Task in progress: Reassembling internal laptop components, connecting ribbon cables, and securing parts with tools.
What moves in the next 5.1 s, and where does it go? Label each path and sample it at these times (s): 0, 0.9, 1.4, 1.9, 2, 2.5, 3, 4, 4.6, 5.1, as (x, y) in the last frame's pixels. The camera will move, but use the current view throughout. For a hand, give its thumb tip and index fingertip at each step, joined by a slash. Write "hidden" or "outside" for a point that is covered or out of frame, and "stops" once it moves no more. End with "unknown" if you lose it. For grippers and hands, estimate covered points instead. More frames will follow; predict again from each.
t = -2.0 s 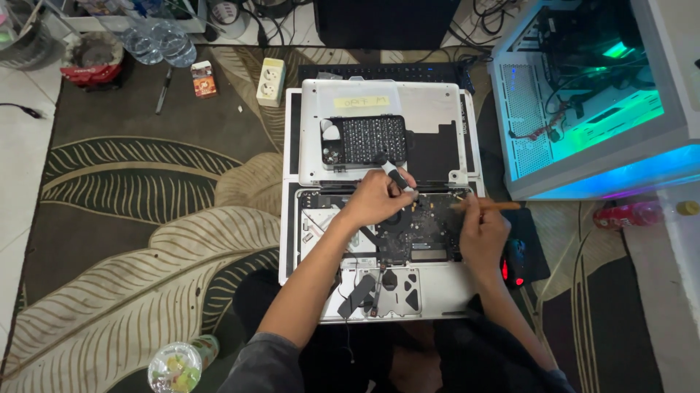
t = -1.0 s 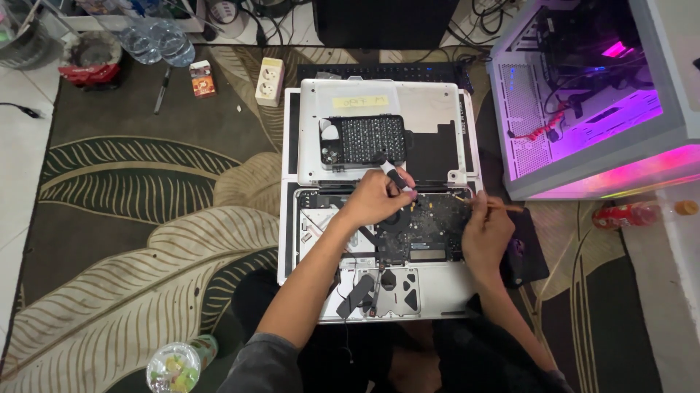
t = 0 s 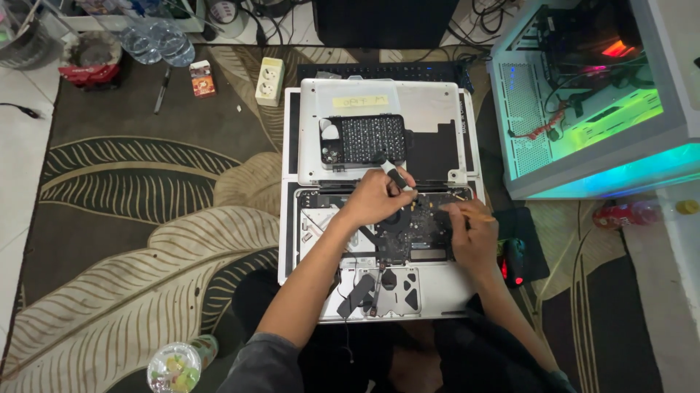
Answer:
small orange-handled brush: (467, 213) (448, 221) (450, 222) (441, 230) (440, 229) (447, 222) (450, 222) (484, 219) (513, 245) (503, 238)
right hand: (452, 203)/(445, 211) (431, 218)/(423, 221) (435, 219)/(427, 220) (418, 227)/(415, 226) (419, 227)/(415, 228) (431, 221)/(428, 235) (433, 222)/(436, 231) (465, 213)/(463, 223) (491, 236)/(484, 243) (482, 229)/(472, 238)

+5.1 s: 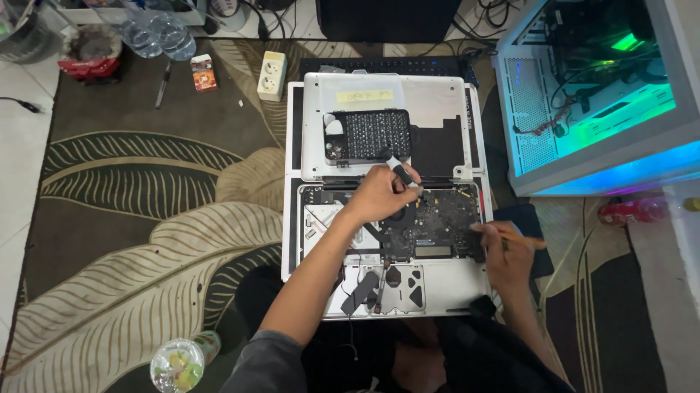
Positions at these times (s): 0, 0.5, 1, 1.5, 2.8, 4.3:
small orange-handled brush: (507, 236) (484, 233) (469, 235) (462, 236) (425, 235) (440, 244)
right hand: (486, 226)/(476, 236) (465, 220)/(461, 235) (448, 229)/(442, 237) (442, 231)/(440, 240) (424, 246)/(411, 233) (437, 239)/(432, 257)

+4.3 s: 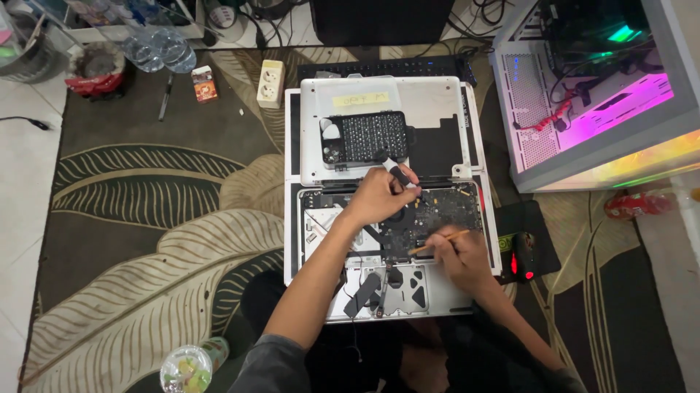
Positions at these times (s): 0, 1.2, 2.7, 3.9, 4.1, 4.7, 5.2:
small orange-handled brush: (439, 242) (449, 235) (487, 227) (506, 215) (505, 215) (485, 213) (488, 228)
right hand: (435, 237)/(431, 255) (448, 228)/(435, 240) (487, 216)/(476, 234) (511, 202)/(496, 224) (509, 202)/(495, 220) (480, 212)/(470, 208) (493, 221)/(474, 229)

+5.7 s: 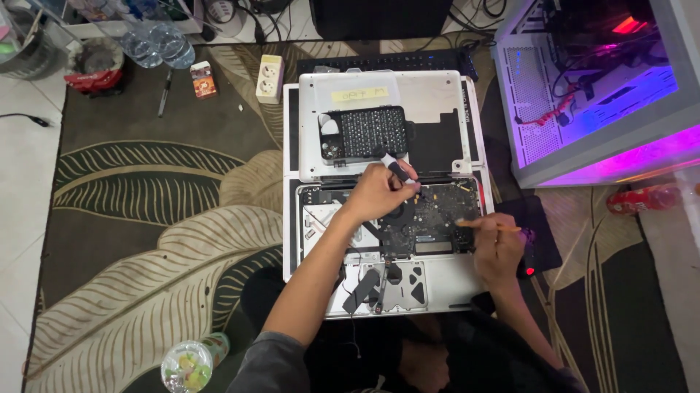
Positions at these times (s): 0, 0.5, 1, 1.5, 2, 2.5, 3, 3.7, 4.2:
small orange-handled brush: (488, 226) (498, 197) (483, 190) (483, 209) (496, 219) (488, 216) (476, 192) (466, 214) (470, 186)
right hand: (492, 219)/(474, 227) (504, 192)/(480, 190) (483, 184)/(468, 188) (486, 204)/(468, 208) (499, 210)/(481, 225) (478, 203)/(483, 234) (471, 182)/(461, 198) (451, 210)/(458, 230) (463, 177)/(452, 184)

